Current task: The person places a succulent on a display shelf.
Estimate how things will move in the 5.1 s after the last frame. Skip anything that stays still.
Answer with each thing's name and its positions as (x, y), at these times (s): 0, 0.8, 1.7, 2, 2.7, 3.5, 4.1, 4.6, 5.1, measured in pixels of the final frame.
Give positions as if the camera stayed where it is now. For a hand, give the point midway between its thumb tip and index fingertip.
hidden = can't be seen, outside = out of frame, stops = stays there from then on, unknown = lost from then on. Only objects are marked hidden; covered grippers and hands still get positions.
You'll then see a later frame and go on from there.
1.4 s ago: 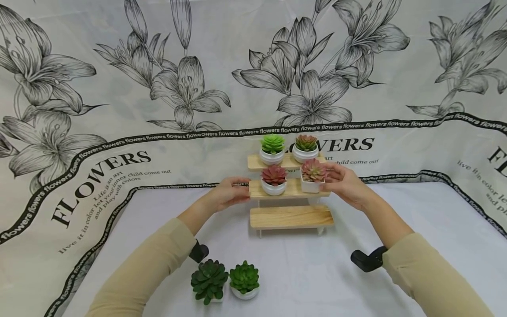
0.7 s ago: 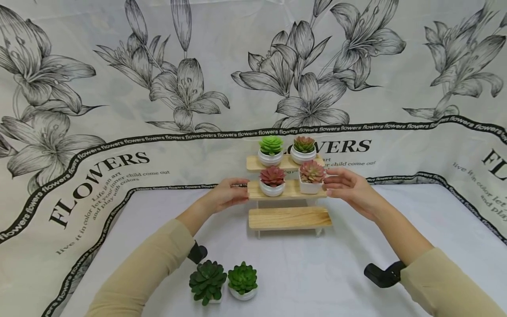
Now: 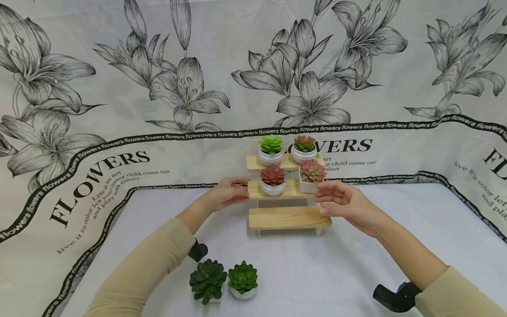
green succulent in round white pot: (243, 280) (243, 280) (243, 280) (242, 282) (246, 273) (267, 223) (275, 211) stops
right hand: (325, 199) (291, 240) (255, 270) (252, 277) (256, 271) (275, 222) (283, 211) stops

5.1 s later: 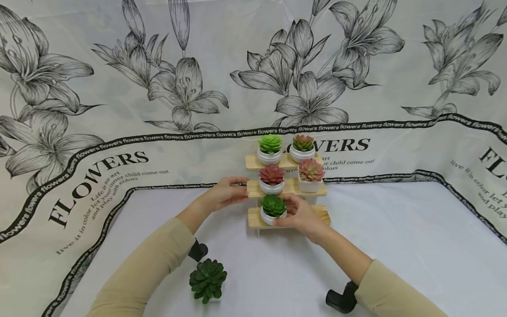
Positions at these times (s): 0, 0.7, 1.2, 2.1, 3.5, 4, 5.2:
large dark green succulent in square white pot: (208, 281) (208, 281) (208, 281) (208, 281) (208, 282) (209, 282) (238, 274)
right hand: (282, 208) (293, 216) (291, 231) (260, 259) (220, 282) (222, 282) (252, 273)

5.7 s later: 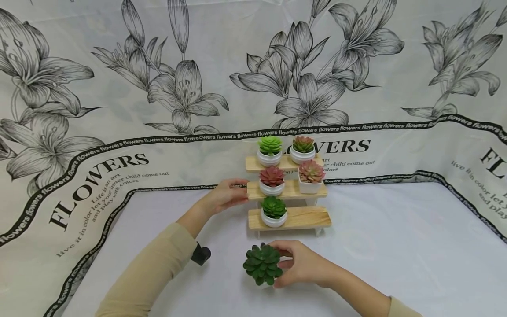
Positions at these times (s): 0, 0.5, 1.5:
large dark green succulent in square white pot: (263, 265) (296, 234) (313, 206)
right hand: (274, 264) (307, 236) (324, 208)

